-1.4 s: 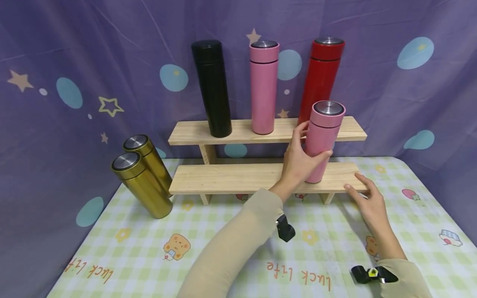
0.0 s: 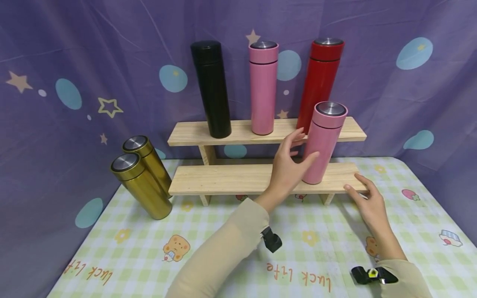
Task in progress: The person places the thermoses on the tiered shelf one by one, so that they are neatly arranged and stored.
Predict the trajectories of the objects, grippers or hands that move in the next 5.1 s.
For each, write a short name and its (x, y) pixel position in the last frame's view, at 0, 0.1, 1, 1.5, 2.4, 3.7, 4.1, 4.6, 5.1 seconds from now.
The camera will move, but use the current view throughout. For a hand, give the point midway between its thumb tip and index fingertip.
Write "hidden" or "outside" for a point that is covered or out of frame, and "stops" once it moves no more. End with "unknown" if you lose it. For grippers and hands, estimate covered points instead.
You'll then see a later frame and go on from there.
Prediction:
left hand: (305, 140) (303, 142) (269, 160) (248, 170) (215, 185) (163, 206) (147, 208) (135, 206) (129, 202)

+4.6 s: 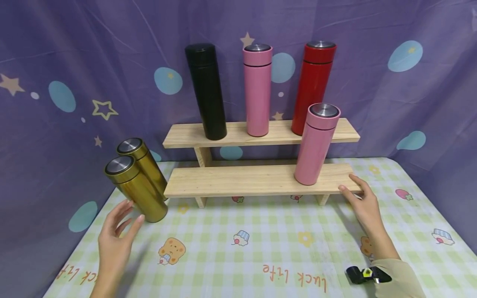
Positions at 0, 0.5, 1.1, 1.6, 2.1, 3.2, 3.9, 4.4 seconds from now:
gold thermos: (136, 190) (136, 190) (136, 190) (136, 190) (137, 189) (127, 188) (127, 186) (130, 183)
left hand: (129, 209) (124, 205) (125, 196) (132, 193) (133, 191) (126, 192) (126, 191) (131, 189)

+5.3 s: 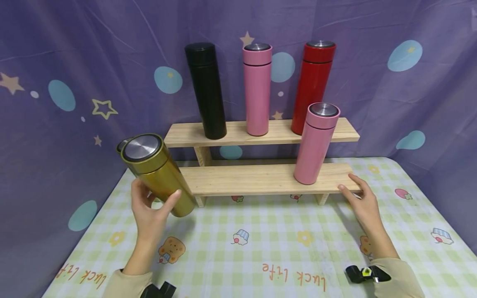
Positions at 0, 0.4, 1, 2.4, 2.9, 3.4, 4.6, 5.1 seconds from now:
gold thermos: (160, 175) (176, 171) (200, 167) (241, 153) (251, 147) (259, 145) (265, 145) (265, 145)
left hand: (160, 182) (175, 178) (196, 174) (237, 158) (245, 151) (253, 147) (258, 146) (258, 146)

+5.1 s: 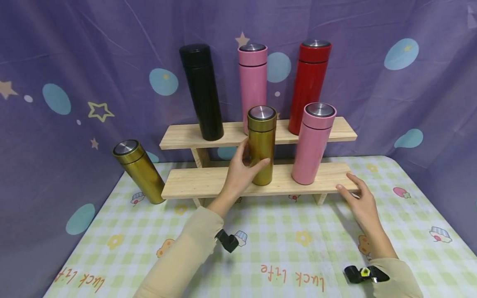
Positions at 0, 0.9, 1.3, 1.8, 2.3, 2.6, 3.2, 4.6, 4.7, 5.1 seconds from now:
left hand: (255, 147) (237, 157) (220, 169) (199, 179) (177, 186) (165, 192) (142, 193) (135, 176) (135, 175) (139, 171)

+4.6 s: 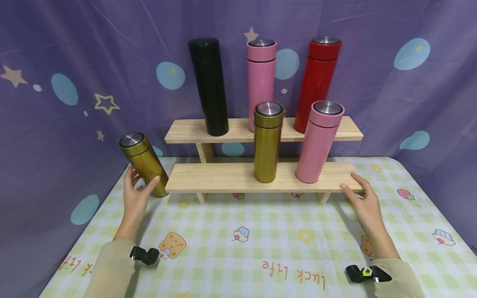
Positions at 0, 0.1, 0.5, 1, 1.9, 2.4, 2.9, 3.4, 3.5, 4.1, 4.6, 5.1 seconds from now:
gold thermos: (145, 165) (146, 165) (145, 165) (145, 165) (137, 164) (126, 156) (125, 150) (145, 147) (150, 147) (176, 145) (198, 142) (207, 142)
left hand: (139, 169) (140, 168) (143, 165) (142, 164) (134, 166) (126, 160) (125, 153) (144, 151) (149, 151) (173, 148) (194, 145) (203, 145)

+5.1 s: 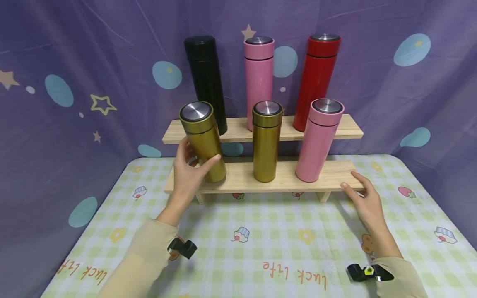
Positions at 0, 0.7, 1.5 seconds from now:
gold thermos: (205, 142) (215, 145) (213, 144)

